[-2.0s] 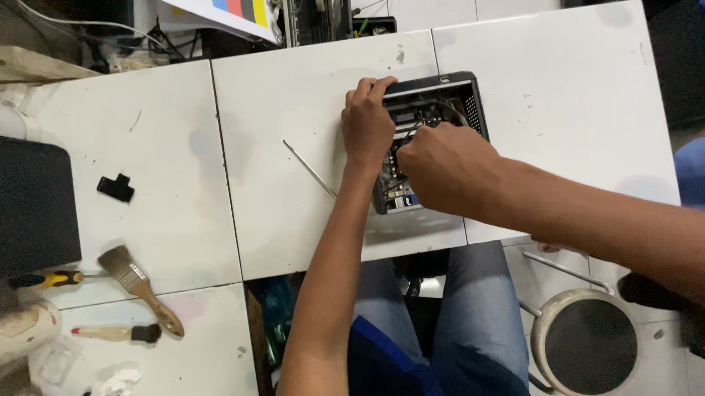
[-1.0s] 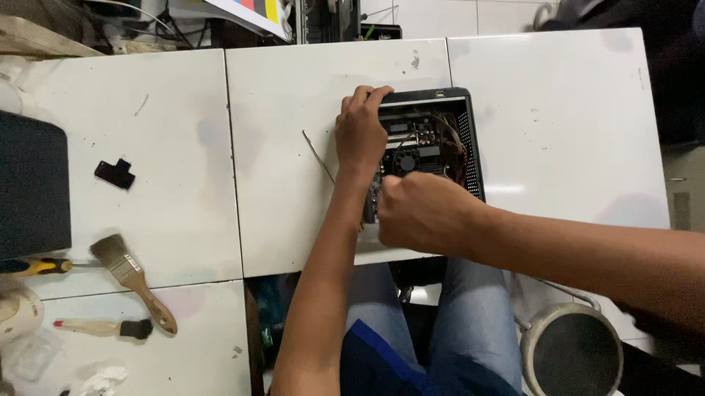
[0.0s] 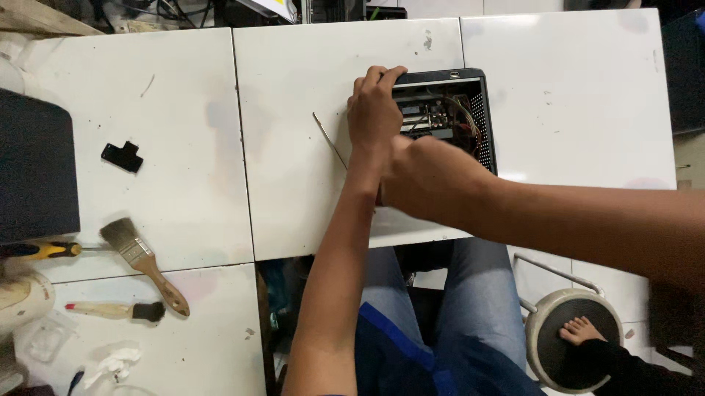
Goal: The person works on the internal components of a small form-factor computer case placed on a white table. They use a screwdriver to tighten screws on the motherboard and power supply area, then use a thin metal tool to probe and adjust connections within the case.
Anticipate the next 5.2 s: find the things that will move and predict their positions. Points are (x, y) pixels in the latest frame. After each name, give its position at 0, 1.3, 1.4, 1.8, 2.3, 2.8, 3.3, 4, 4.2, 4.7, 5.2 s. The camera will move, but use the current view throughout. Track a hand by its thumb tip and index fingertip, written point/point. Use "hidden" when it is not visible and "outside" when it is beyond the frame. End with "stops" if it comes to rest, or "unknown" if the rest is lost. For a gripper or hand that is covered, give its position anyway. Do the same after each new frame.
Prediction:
right hand: (408, 168)/(405, 184) (392, 209)/(403, 220) (409, 170)/(408, 178) (429, 177)/(435, 180) (456, 172)/(453, 183) (454, 173)/(455, 181) (395, 191)/(391, 199) (407, 168)/(415, 189) (409, 169)/(415, 194) (391, 126)/(391, 138) (432, 132)/(418, 153)

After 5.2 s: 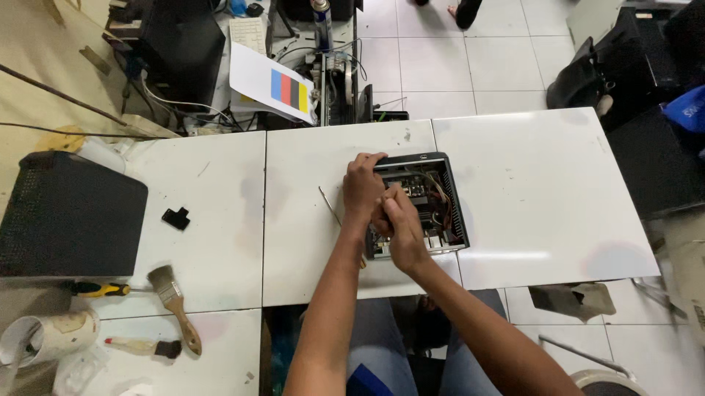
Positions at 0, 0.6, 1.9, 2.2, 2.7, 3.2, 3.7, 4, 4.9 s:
green-handled screwdriver: hidden hidden (380, 229) (385, 228) (390, 230) (390, 227) (395, 226) (410, 228) (392, 233)
left hand: (373, 176)/(385, 156) (375, 176)/(386, 158) (371, 179)/(386, 159) (369, 178)/(384, 159) (369, 179)/(385, 159) (370, 180)/(385, 159) (367, 175)/(373, 154) (373, 223)/(381, 217) (362, 231)/(367, 224)
right hand: (391, 198)/(384, 214) (407, 193)/(389, 214) (382, 224)/(392, 221) (401, 215)/(403, 224) (413, 213)/(416, 225) (394, 216)/(414, 222) (414, 212)/(416, 223) (416, 224)/(416, 224) (400, 226)/(399, 231)

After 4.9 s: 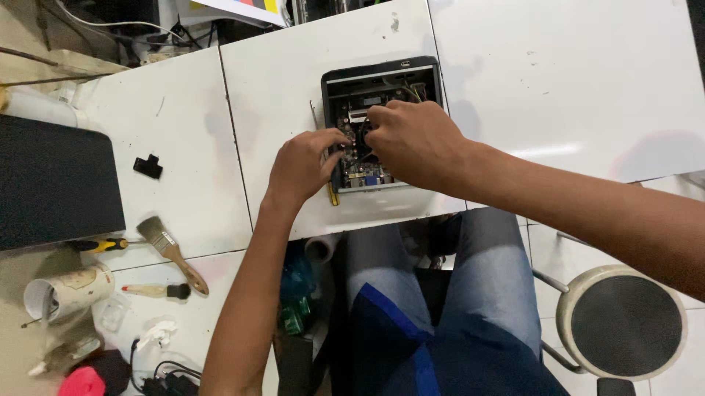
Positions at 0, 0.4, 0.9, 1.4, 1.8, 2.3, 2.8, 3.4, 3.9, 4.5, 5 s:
green-handled screwdriver: (372, 152) (372, 157) hidden hidden hidden hidden hidden hidden hidden (384, 161) (407, 160)
left hand: (342, 153)/(347, 143) (346, 161)/(351, 157) (346, 162)/(349, 159) (348, 159)/(342, 160) (351, 165)/(336, 167) (347, 151)/(332, 167) (339, 162)/(337, 166) (347, 167)/(345, 167) (349, 163)/(341, 167) (349, 161)/(351, 159) (350, 156)/(353, 160)
right hand: (380, 142)/(380, 148) (381, 146)/(383, 151) (356, 152)/(365, 158) (320, 153)/(325, 155) (348, 156)/(363, 160) (351, 183)/(358, 185) (343, 159)/(346, 152) (340, 150)/(348, 156) (361, 172)/(370, 184) (402, 148)/(408, 161) (428, 150)/(426, 154)

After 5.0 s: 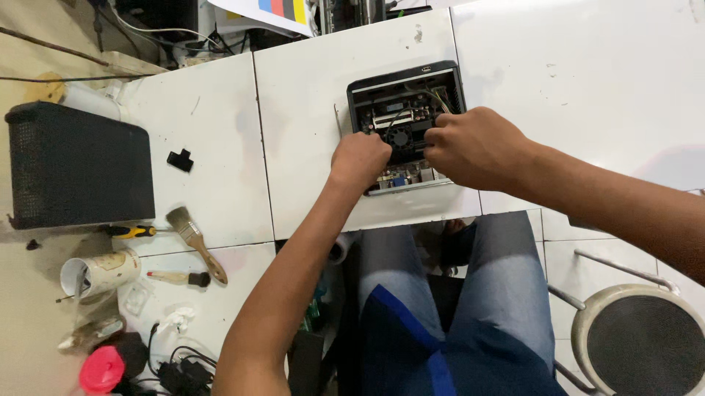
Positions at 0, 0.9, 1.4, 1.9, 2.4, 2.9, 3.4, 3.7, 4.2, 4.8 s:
small black open computer case: (409, 128) (409, 128) (409, 128) (409, 128) (409, 128) (412, 132) (411, 144) stops
green-handled screwdriver: (425, 160) (451, 154) (446, 151) (441, 151) (442, 147) (481, 89) (441, 94) (402, 107) (407, 105) (508, 137)
left hand: (369, 158)/(372, 162) (384, 161)/(378, 170) (375, 157)/(376, 160) (301, 154)/(298, 152) (294, 160)/(294, 153) (385, 84)/(390, 70) (366, 101)/(375, 78) (356, 95)/(365, 76) (355, 95)/(364, 77) (356, 93)/(369, 81)
right hand: (445, 151)/(444, 155) (465, 151)/(463, 149) (454, 154)/(460, 147) (449, 151)/(452, 148) (442, 145)/(451, 150) (483, 85)/(486, 85) (437, 92)/(442, 94) (394, 100)/(409, 110) (397, 99)/(406, 107) (504, 137)/(507, 133)

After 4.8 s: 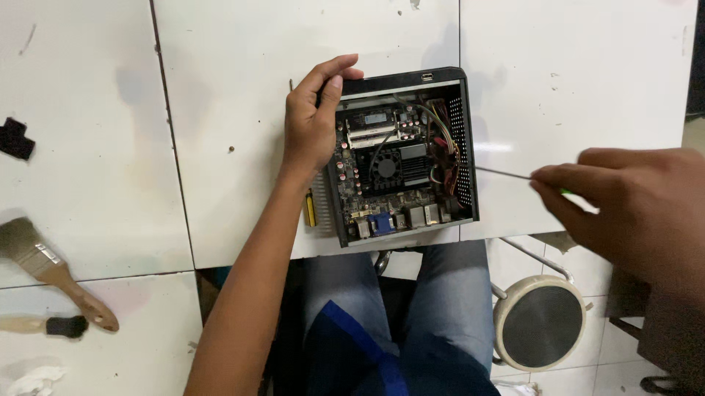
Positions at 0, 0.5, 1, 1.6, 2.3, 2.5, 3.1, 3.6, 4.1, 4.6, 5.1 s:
green-handled screwdriver: (538, 180) (474, 190) (488, 196) (528, 200) (510, 231) (495, 223) (497, 217) (496, 213) (495, 212) (486, 225) (467, 229)
left hand: (337, 76)/(356, 60) (339, 76)/(359, 63) (338, 76)/(356, 65) (351, 81)/(357, 72) (372, 91)/(371, 82) (373, 91)/(370, 79) (370, 91)/(368, 77) stops
right hand: (535, 181)/(534, 172) (474, 195)/(473, 193) (497, 204)/(493, 198) (541, 211)/(531, 197) (559, 249)/(542, 244) (529, 236)/(532, 246) (535, 226)/(527, 225) (532, 218)/(531, 224) (538, 215)/(532, 221) (525, 245)/(529, 251) (493, 231)/(502, 239)

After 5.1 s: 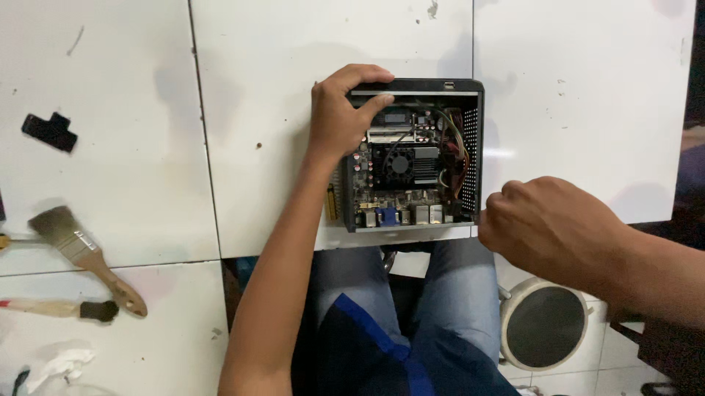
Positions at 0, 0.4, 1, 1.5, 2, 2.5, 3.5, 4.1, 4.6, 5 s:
small black open computer case: (413, 154) (381, 163) (334, 165) (336, 164) (346, 153) (346, 151) (345, 158) (347, 153) stops
green-handled screwdriver: (479, 224) (460, 221) (415, 219) (429, 215) (425, 205) (436, 199) (430, 204) (437, 204) (442, 203) (450, 196)
left hand: (390, 96)/(392, 79) (323, 115)/(359, 90) (337, 127)/(345, 93) (380, 191)/(372, 114) (393, 176)/(382, 101) (396, 172)/(386, 99) (358, 159)/(334, 110) (363, 151)/(337, 109) (361, 155)/(338, 119) (360, 156)/(337, 121)
right hand: (504, 226)/(512, 233) (488, 227)/(496, 230) (452, 227)/(443, 226) (461, 214)/(465, 230) (461, 203)/(470, 222) (460, 192)/(465, 197) (446, 189)/(459, 199) (440, 207)/(436, 207) (446, 201)/(463, 201) (446, 204)/(444, 200)

